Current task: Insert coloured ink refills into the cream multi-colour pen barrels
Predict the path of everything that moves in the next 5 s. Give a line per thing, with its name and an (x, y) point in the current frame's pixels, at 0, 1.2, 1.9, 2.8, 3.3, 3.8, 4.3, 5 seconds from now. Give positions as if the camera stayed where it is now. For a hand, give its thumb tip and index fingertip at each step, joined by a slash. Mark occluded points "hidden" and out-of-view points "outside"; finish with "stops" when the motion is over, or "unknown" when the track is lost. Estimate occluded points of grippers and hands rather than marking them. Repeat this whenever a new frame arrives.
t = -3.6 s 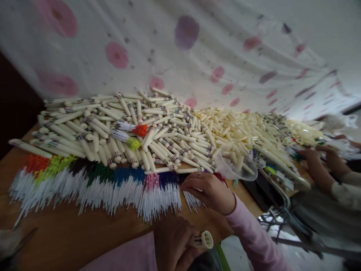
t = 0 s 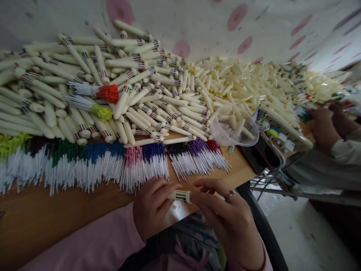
cream multi-colour pen barrel: (178, 196) (175, 191) (180, 196) (180, 196) (168, 219) (201, 189) (207, 185) (211, 187)
left hand: (170, 192)/(181, 187) (169, 189)/(179, 173) (174, 195)/(184, 177) (174, 195)/(181, 181) (181, 216)/(187, 198) (91, 163)/(92, 158) (79, 154)/(78, 158) (196, 173)/(192, 168)
right hand: (198, 198)/(190, 199) (190, 197)/(185, 195) (191, 198)/(188, 202) (194, 198)/(190, 200) (180, 214)/(174, 197) (187, 196)/(201, 200) (194, 198)/(208, 190) (198, 192)/(200, 196)

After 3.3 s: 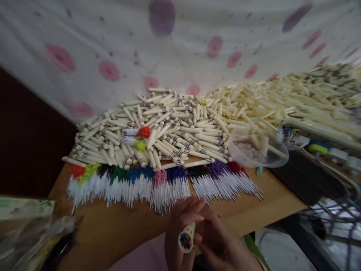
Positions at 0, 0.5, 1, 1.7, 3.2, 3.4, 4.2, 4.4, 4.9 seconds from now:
cream multi-colour pen barrel: (188, 236) (222, 213) (228, 209) (234, 212) (233, 222) (229, 223) (221, 217) (220, 216) (218, 213)
green-topped ink refill: hidden hidden hidden (213, 200) hidden hidden hidden (216, 217) (213, 214)
left hand: (200, 234)/(205, 218) (133, 183)/(133, 179) (124, 176)/(123, 180) (212, 194)/(209, 189) unknown
right hand: (202, 239)/(194, 217) (207, 218)/(224, 228) (214, 220)/(231, 217) (218, 216)/(224, 222) (238, 238)/(212, 217) (236, 239)/(210, 217) (218, 228)/(207, 210) (217, 228)/(206, 211) (214, 223)/(205, 209)

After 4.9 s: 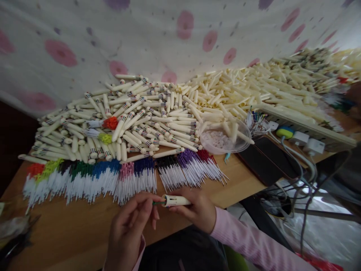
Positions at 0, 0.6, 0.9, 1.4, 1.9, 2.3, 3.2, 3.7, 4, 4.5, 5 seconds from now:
cream multi-colour pen barrel: (177, 201) (175, 201) (174, 198) (176, 205) (178, 206) (178, 206) (181, 214) (181, 214) (181, 213) (180, 213) (179, 210)
left hand: (150, 200)/(158, 201) (161, 197)/(154, 191) (160, 192)/(152, 182) (157, 202)/(155, 184) (159, 204)/(155, 187) (158, 202)/(160, 191) (161, 215)/(168, 217) (158, 218)/(169, 217) (158, 215)/(168, 216) (156, 214)/(163, 216) (157, 213)/(164, 214)
right hand: (169, 211)/(167, 197) (168, 210)/(168, 200) (173, 203)/(167, 194) (176, 208)/(169, 207) (179, 209)/(173, 212) (176, 209)/(172, 211) (183, 213)/(181, 223) (180, 215)/(176, 220) (178, 216)/(175, 218) (178, 218)/(175, 219) (177, 217)/(171, 211)

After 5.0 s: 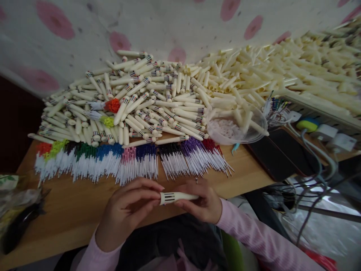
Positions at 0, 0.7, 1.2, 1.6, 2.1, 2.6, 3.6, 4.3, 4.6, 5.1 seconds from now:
cream multi-colour pen barrel: (178, 197) (177, 195) (176, 197) (175, 194) (179, 191) (178, 192) (192, 189) (193, 190) (187, 190) (183, 194)
dark-topped ink refill: hidden hidden hidden hidden hidden hidden (170, 178) (170, 186) (143, 183) (159, 198)
left hand: (156, 198)/(163, 200) (157, 195)/(163, 198) (156, 195)/(163, 199) (157, 196)/(160, 196) (76, 162)/(81, 161) (73, 153)/(69, 154) (174, 177)/(171, 178) (155, 177)/(165, 174) (112, 184)/(121, 181) (128, 194)/(141, 203)
right hand: (176, 204)/(171, 198) (174, 201)/(171, 197) (174, 203)/(170, 198) (174, 201)/(170, 194) (176, 196)/(175, 198) (175, 196)/(171, 194) (178, 190)/(188, 197) (178, 191)/(193, 201) (178, 201)/(174, 190) (175, 205)/(168, 188)

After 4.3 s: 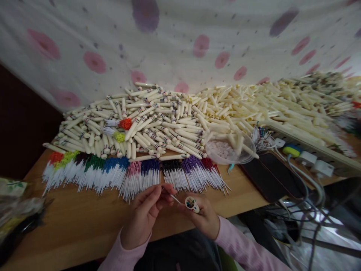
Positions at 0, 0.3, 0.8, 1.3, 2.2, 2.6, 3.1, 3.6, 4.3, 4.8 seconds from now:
cream multi-colour pen barrel: (193, 205) (188, 205) (184, 209) (182, 208) (182, 207) (180, 207) (179, 210) (180, 208) (181, 203) (180, 204)
dark-topped ink refill: (174, 198) (153, 193) (167, 206) (171, 206) (173, 204) hidden hidden hidden hidden hidden
left hand: (163, 188)/(170, 187) (129, 191)/(135, 190) (143, 200)/(152, 210) (152, 199)/(159, 209) (171, 201)/(173, 201) (174, 202)/(171, 193) (168, 206)/(169, 188) (169, 208)/(171, 187) (130, 177)/(131, 172) (71, 162)/(64, 161)
right hand: (180, 206)/(193, 216) (180, 214)/(175, 205) (177, 218)/(170, 202) (176, 217)/(169, 201) (174, 216)/(168, 202) (173, 215)/(168, 202) (173, 215)/(168, 204) (174, 214)/(168, 204) (177, 209)/(171, 206) (176, 209)/(174, 211)

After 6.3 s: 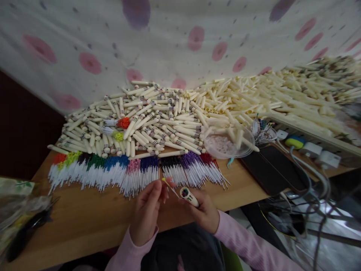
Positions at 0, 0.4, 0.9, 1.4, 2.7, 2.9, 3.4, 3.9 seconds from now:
cream multi-colour pen barrel: (190, 197) (186, 198) (179, 198) stops
yellow-topped ink refill: (171, 188) (168, 193) (150, 193) (158, 193) (161, 192) (160, 190) (165, 191) hidden
left hand: (161, 182)/(168, 182) (154, 186)/(162, 191) (130, 189)/(140, 193) (141, 186)/(151, 191) (150, 184)/(158, 190) (149, 183)/(155, 187) (161, 188)/(165, 188) (167, 191)/(164, 184)
right hand: (181, 201)/(187, 210) (177, 202)/(178, 206) (176, 205)/(169, 194) (175, 205)/(169, 194) (175, 205)/(168, 196) (175, 204)/(168, 196) (175, 203)/(169, 193) (175, 205)/(168, 196)

